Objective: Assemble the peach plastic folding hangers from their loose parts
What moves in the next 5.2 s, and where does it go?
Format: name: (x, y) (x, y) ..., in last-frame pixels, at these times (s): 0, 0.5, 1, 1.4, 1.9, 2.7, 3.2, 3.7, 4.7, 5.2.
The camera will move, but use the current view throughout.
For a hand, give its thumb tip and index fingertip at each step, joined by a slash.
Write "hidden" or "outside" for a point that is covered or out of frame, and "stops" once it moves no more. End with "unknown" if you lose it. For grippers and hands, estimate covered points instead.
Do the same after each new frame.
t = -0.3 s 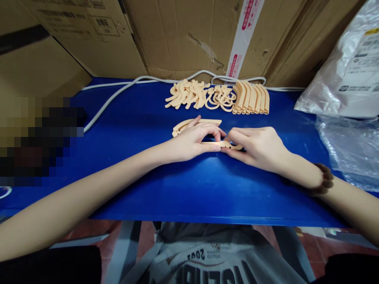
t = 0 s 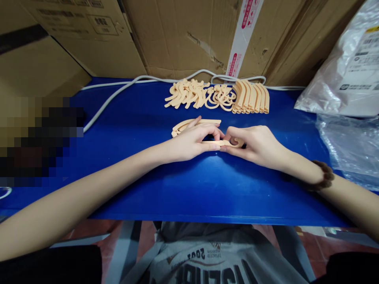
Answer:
peach plastic folding hanger: (200, 131) (200, 130) (202, 130) (205, 130) (212, 134) stops
peach notched hanger end piece: (235, 144) (234, 142) (231, 139) (233, 135) (247, 127) (233, 129) (237, 131) (238, 130) (233, 134) (236, 131)
left hand: (224, 146)/(217, 147) (224, 146)/(217, 147) (227, 144)/(219, 141) (220, 139)/(212, 139) (225, 139)/(213, 143) (221, 134)/(210, 138) (223, 146)/(212, 138) (221, 143)/(211, 140) stops
right hand: (221, 147)/(229, 146) (221, 149)/(224, 149) (223, 144)/(224, 147) (226, 138)/(234, 146) (229, 136)/(242, 138) (231, 129)/(236, 143) (227, 136)/(228, 141) (228, 135)/(233, 142) (230, 137)/(230, 134) (227, 135)/(221, 135)

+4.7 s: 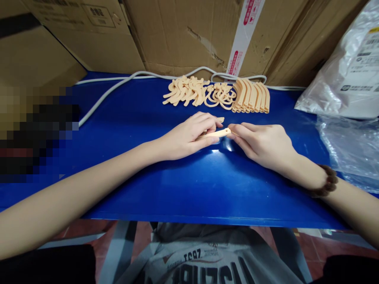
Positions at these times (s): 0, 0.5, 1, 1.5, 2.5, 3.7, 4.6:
peach notched hanger end piece: (232, 133) (236, 130) (234, 132) (232, 133) (236, 144) (237, 132) (236, 136)
right hand: (230, 135)/(229, 133) (227, 134)/(221, 134) (229, 135)/(226, 133) (230, 135)/(229, 130) (228, 143)/(226, 137) (226, 139)/(228, 142) (228, 138)/(230, 133)

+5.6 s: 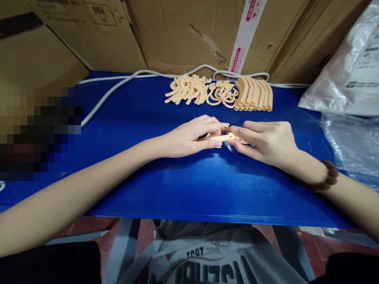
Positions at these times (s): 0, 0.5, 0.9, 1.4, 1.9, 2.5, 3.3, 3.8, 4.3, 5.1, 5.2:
peach notched hanger end piece: (240, 140) (240, 140) (241, 140) (241, 143) (242, 143) (245, 152) (237, 133) (239, 150) hidden hidden hidden
left hand: (224, 143)/(212, 144) (225, 144)/(213, 145) (225, 143)/(211, 145) (225, 146)/(210, 146) (225, 147)/(213, 147) (208, 138)/(216, 139) (215, 135)/(219, 116) (213, 128)/(223, 115) (211, 129)/(224, 121) (202, 123)/(218, 118) (203, 126)/(219, 118)
right hand: (230, 141)/(229, 131) (230, 142)/(230, 132) (229, 141)/(230, 131) (229, 143)/(229, 135) (228, 144)/(227, 139) (227, 161)/(247, 153) (226, 151)/(228, 134) (228, 153)/(220, 152) (233, 146)/(220, 148) (227, 141)/(224, 132) (227, 140)/(224, 130)

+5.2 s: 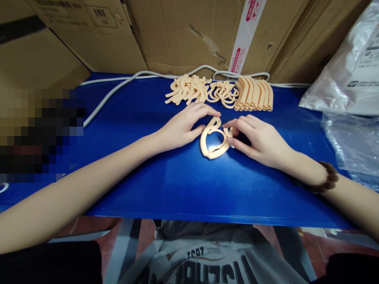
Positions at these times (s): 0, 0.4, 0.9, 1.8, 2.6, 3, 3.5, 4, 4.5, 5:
peach plastic folding hanger: (215, 138) (225, 145) (224, 145) hidden (194, 112) (201, 110) (185, 112) stops
left hand: (203, 126)/(219, 118) (209, 144)/(227, 124) (214, 151)/(227, 129) unknown
right hand: (227, 140)/(225, 130) (225, 146)/(223, 130) (227, 146)/(222, 137) (226, 145)/(221, 133) (226, 145)/(221, 133) (225, 145)/(221, 132) (226, 145)/(221, 132) (226, 145)/(221, 133) (226, 144)/(221, 133) (236, 126)/(239, 99)

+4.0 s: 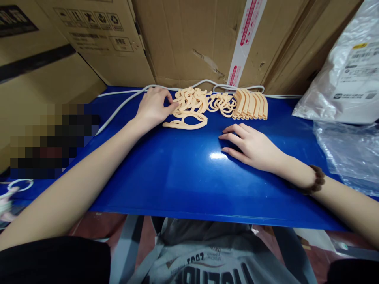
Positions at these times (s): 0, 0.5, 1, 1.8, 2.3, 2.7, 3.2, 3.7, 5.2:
peach notched hanger end piece: hidden hidden (199, 93) (220, 140) (220, 141) (218, 138) (219, 138) (220, 137) (225, 132)
peach notched hanger end piece: hidden hidden hidden hidden (206, 98) (212, 115) (221, 143) (221, 139) (225, 132)
left hand: (177, 104)/(172, 104) (177, 101)/(172, 105) (188, 101)/(188, 109) (204, 107)/(198, 110) (203, 107)/(198, 109) unknown
right hand: (223, 150)/(220, 139) (224, 150)/(220, 140) (232, 133)/(234, 109) (234, 132)/(231, 134) (235, 142)/(237, 137) (238, 136)/(238, 134) (238, 139)/(238, 134) (237, 138)/(237, 137) (259, 100)/(268, 98)

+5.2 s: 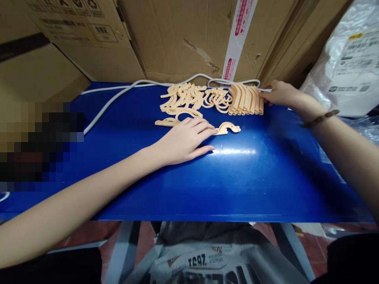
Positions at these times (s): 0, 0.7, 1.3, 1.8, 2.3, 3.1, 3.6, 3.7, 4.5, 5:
pair of curved peach hanger arms: (260, 99) (259, 98) (267, 94) (223, 143) stops
left hand: (214, 148)/(217, 133) (215, 147)/(216, 134) (215, 148)/(216, 134) (219, 146)/(221, 130) (210, 147)/(210, 144) (210, 149)/(200, 143) (208, 149)/(195, 145) (207, 149)/(195, 144) (210, 149)/(206, 137) (211, 149)/(209, 144)
right hand: (255, 94)/(264, 92) (252, 95)/(260, 95) (264, 85)/(272, 93) (227, 146)/(221, 139) (231, 150)/(225, 142) (230, 149)/(223, 143) (234, 149)/(224, 143) (235, 149)/(226, 143) (239, 138)/(236, 133) (225, 105)/(226, 106)

